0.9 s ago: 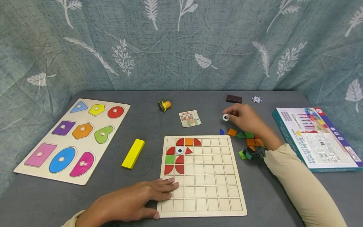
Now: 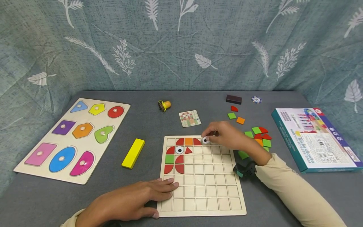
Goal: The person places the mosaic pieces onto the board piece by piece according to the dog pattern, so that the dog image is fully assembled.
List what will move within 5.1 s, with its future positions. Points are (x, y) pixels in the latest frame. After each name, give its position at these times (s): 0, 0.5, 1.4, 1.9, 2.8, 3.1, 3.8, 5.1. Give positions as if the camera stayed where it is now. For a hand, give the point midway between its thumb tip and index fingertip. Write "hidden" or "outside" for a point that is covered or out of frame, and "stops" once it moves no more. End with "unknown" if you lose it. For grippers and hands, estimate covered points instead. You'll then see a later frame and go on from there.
round white eye piece: (206, 140) (199, 150) stops
red quarter-circle tile: (234, 108) (234, 108) (234, 108) (234, 108) (233, 108) (231, 108) (220, 112) (207, 148)
right hand: (197, 138) (191, 148) (191, 143) (212, 119) (225, 108) (222, 107) (212, 113) (198, 145)

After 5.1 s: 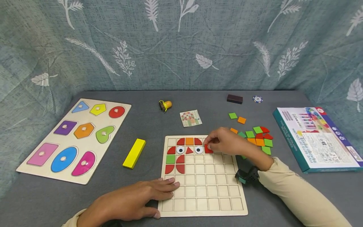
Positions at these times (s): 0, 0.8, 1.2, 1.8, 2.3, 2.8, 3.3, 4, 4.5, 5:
red quarter-circle tile: (208, 149) (206, 150) (207, 149) (207, 145) (204, 149) (201, 151) (201, 154) (199, 158) stops
right hand: (199, 145) (197, 148) (198, 149) (195, 147) (195, 149) (192, 152) (191, 152) (188, 158) (188, 157) (207, 143)

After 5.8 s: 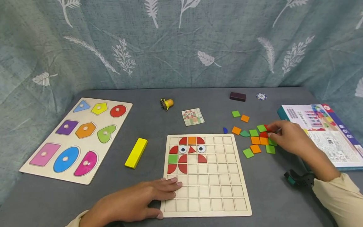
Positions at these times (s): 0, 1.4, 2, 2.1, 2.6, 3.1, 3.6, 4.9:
red quarter-circle tile: (270, 134) (268, 132) (249, 135) (243, 136) (222, 144) (209, 161) (202, 171) (202, 168)
right hand: (257, 132) (257, 133) (238, 135) (232, 136) (215, 142) (201, 156) (194, 166) (196, 156)

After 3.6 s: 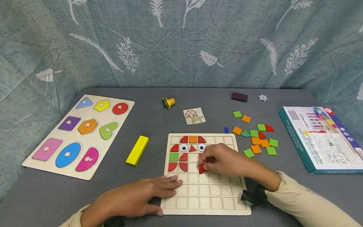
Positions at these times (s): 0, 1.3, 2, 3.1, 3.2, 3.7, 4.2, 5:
orange square tile: (246, 119) (246, 119) (246, 119) (245, 118) (245, 119) (237, 120) (221, 127) (201, 152)
right hand: (195, 164) (197, 154) (217, 133) (235, 118) (236, 118) (228, 119) (213, 125) (194, 148)

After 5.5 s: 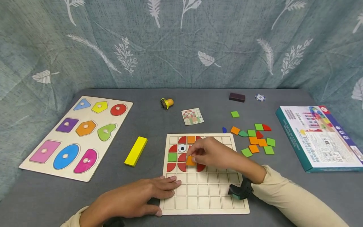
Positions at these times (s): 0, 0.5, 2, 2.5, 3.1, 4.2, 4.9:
green square tile: (235, 114) (235, 114) hidden (234, 114) (234, 114) (223, 124) (210, 145)
right hand: (184, 157) (183, 161) (214, 120) (226, 113) (225, 114) (215, 121) (201, 141)

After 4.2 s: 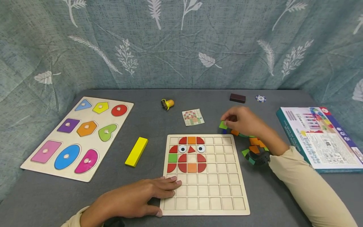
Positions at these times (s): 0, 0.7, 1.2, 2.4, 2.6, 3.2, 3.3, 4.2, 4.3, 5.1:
green square tile: (223, 125) (210, 146) (199, 159) (192, 179) stops
right hand: (216, 122) (201, 142) (191, 155) (183, 173) (183, 173) (202, 157) (206, 156) (232, 151) stops

